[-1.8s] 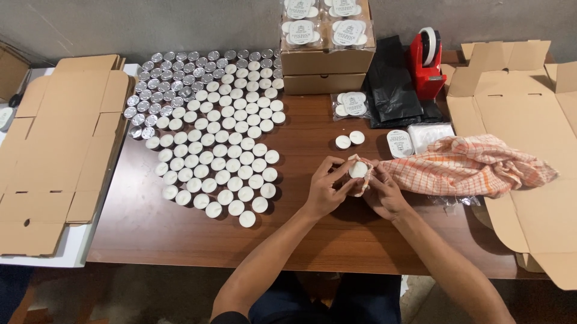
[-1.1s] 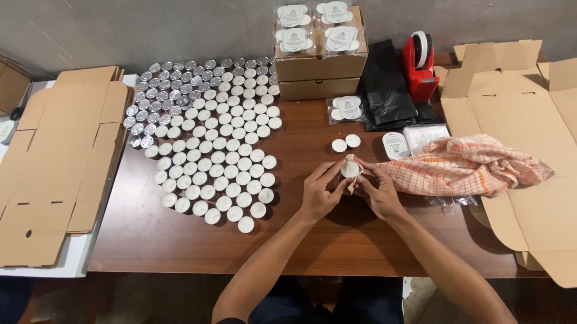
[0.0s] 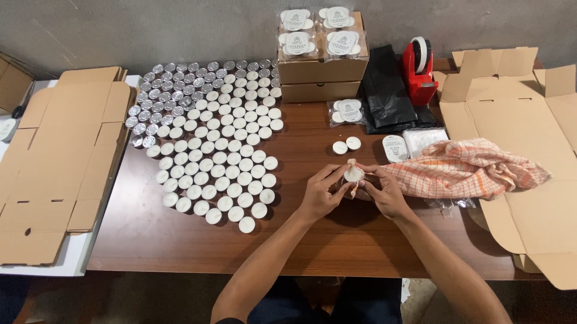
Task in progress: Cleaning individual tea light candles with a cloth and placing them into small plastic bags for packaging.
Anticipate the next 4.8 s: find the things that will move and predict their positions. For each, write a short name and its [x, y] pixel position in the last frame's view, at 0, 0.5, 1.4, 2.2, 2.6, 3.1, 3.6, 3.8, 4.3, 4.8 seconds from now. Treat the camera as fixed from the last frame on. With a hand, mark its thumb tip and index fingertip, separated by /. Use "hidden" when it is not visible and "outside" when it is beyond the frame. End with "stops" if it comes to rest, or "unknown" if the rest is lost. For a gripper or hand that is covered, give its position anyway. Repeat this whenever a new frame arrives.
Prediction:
white tea light candle: [353, 174] [351, 173] [357, 177] [352, 172] [325, 155] [331, 148] stops
white tea light candle: [270, 163] [270, 163] [270, 163] [270, 163] [270, 163] [270, 163] [274, 163] [276, 163] [280, 163] [346, 173]
left hand: [352, 181]/[351, 165] [351, 181]/[349, 164] [355, 184]/[352, 167] [354, 180]/[348, 162] [330, 161]/[319, 150] [337, 154]/[324, 145] [299, 162]/[284, 153] [285, 169]/[271, 161] [284, 170]/[275, 159] [351, 183]/[348, 161]
right hand: [361, 181]/[357, 167] [360, 180]/[359, 167] [366, 183]/[360, 165] [366, 174]/[364, 172] [364, 168]/[364, 166] [362, 170]/[361, 167] [367, 172]/[359, 160] [370, 178]/[362, 160] [367, 175]/[362, 158] [364, 172]/[358, 163]

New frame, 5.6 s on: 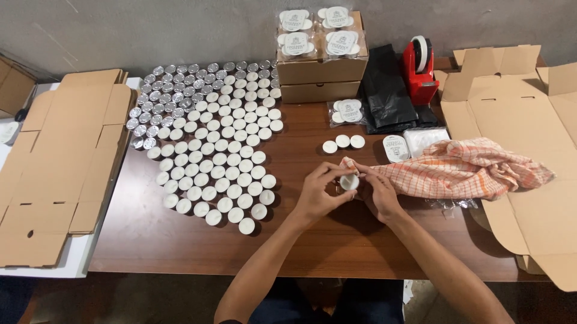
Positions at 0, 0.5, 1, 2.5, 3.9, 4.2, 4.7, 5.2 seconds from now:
right hand: [366, 175]/[353, 161] [354, 179]/[352, 166] [358, 180]/[351, 171] [363, 183]/[356, 172] [352, 184]/[350, 171] [353, 184]/[350, 173] [349, 185]/[351, 180] [360, 191]/[354, 175]

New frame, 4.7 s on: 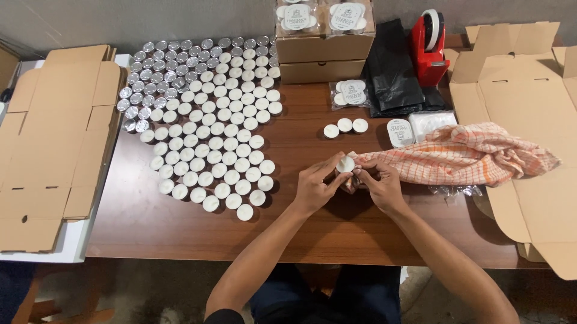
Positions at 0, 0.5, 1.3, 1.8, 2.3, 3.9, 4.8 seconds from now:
orange checked cloth: [461, 157] [461, 157] [458, 157] [460, 156] [464, 157] [523, 143] [531, 146]
white tea light candle: [345, 164] [351, 168] [348, 165] [344, 162] [324, 144] stops
left hand: [348, 172]/[344, 153] [354, 177]/[352, 156] [351, 174]/[347, 154] [346, 172]/[341, 155] [330, 150]/[317, 138] [340, 159]/[340, 150] [341, 161]/[344, 160]
right hand: [351, 170]/[352, 165] [361, 176]/[356, 159] [358, 171]/[356, 156] [356, 167]/[356, 160] [353, 169]/[351, 162] outside [458, 182]/[457, 185]

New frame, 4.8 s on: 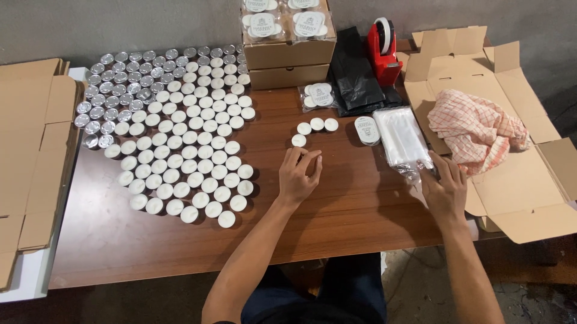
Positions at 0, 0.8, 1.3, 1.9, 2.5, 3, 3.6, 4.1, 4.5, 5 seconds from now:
small clear plastic bag: hidden hidden hidden hidden hidden hidden [418, 183] [460, 189] [387, 182] [299, 157]
left hand: [317, 156]/[319, 155] [318, 156]/[320, 157] [319, 157]/[321, 158] [364, 176]/[364, 171] [418, 165]/[413, 156] [413, 165]/[411, 157] [415, 165]/[410, 157] [414, 172]/[407, 159] [348, 183]/[363, 163] [285, 156]/[287, 146]
right hand: [421, 166]/[421, 170] [420, 160]/[428, 173] [425, 167]/[426, 162] [426, 165]/[427, 167] [426, 164]/[428, 165] [429, 169]/[431, 169] [436, 177]/[436, 176] [507, 202]/[507, 199] [425, 162]/[421, 161] [324, 148]/[327, 138]

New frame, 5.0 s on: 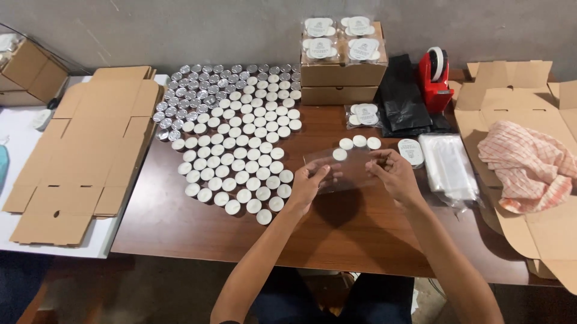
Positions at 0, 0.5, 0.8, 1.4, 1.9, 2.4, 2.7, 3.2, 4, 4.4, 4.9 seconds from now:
white tea light candle: [340, 154] [340, 154] [340, 154] [340, 154] [340, 154] [352, 152] [385, 147] [364, 163] [344, 164] [342, 166] [337, 166]
left hand: [330, 167]/[333, 158] [336, 163]/[334, 157] [333, 161]/[334, 157] [340, 165]/[341, 162] [327, 160]/[327, 157] [329, 163]/[330, 159] [329, 161]/[329, 158] [337, 169]/[340, 162] [339, 178]/[340, 165] [339, 179]/[343, 168] [336, 172]/[341, 167]
right hand: [368, 164]/[372, 155] [376, 159]/[376, 159] [380, 160]/[375, 161] [365, 177]/[363, 154] [358, 158]/[365, 158] [349, 160]/[359, 151] [380, 154]/[389, 140] [367, 172]/[365, 154] [364, 172]/[355, 162] [365, 170]/[351, 167] [372, 172]/[348, 164]

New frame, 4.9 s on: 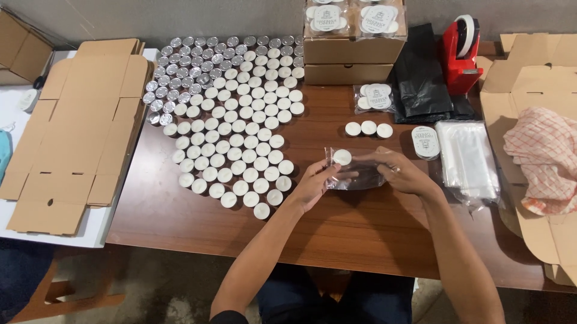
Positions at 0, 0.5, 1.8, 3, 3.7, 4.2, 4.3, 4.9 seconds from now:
white tea light candle: [384, 131] [384, 131] [382, 161] [352, 169] [348, 177] [346, 176] [344, 174] [341, 173]
left hand: [340, 167]/[345, 160] [334, 162]/[337, 151] [334, 159]/[339, 150] [338, 165]/[339, 152] [344, 172]/[344, 157] [336, 166]/[338, 157] [334, 162]/[338, 155] [324, 152]/[334, 153]
right hand: [380, 168]/[354, 159] [402, 136]/[401, 127] [383, 175]/[379, 150] [367, 173]/[360, 163] [366, 173]/[355, 172] [376, 166]/[358, 165] [395, 160]/[367, 161] [364, 140]/[377, 126]

